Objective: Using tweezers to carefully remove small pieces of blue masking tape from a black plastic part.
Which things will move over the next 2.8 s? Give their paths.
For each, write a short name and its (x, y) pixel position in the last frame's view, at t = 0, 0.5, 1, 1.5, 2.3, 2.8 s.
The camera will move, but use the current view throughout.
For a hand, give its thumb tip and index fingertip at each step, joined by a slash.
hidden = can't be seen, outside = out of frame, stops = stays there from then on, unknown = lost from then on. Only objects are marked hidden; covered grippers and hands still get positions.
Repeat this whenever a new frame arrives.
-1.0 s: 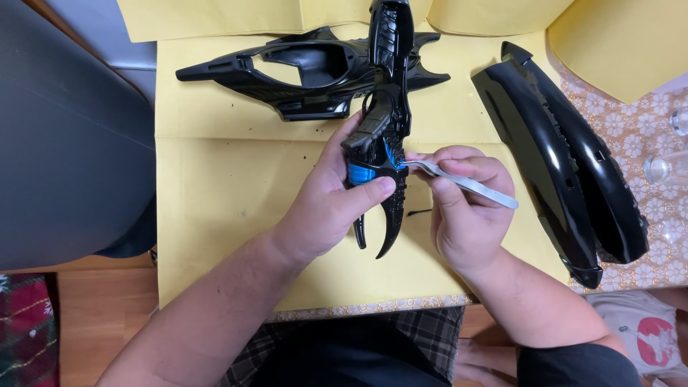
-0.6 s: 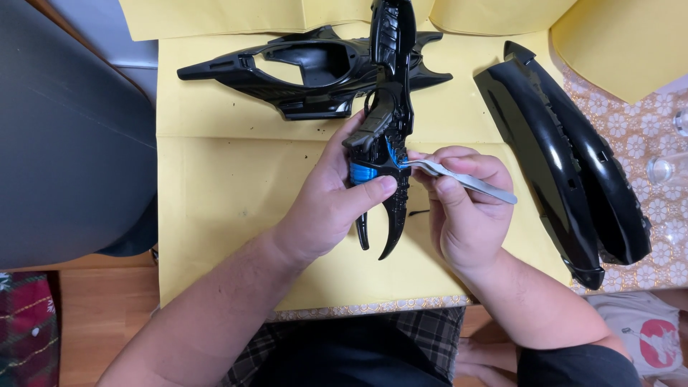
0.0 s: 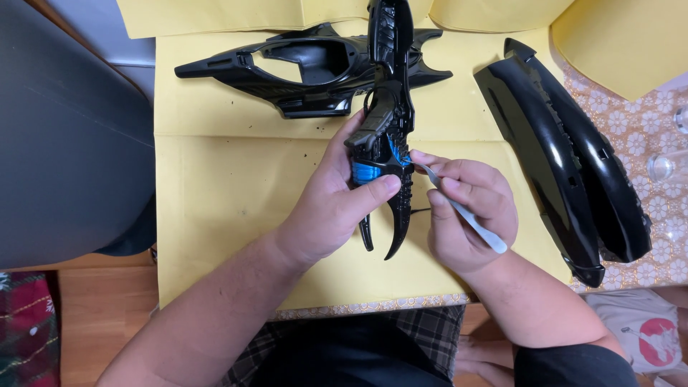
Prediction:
silver metal tweezers: (462, 211) (466, 182) (472, 183) (469, 190) (469, 177) (472, 178)
right hand: (436, 194)/(445, 189) (440, 177)/(450, 168) (451, 180)/(460, 168) (445, 187)/(453, 173) (447, 175)/(456, 163) (450, 177)/(460, 163)

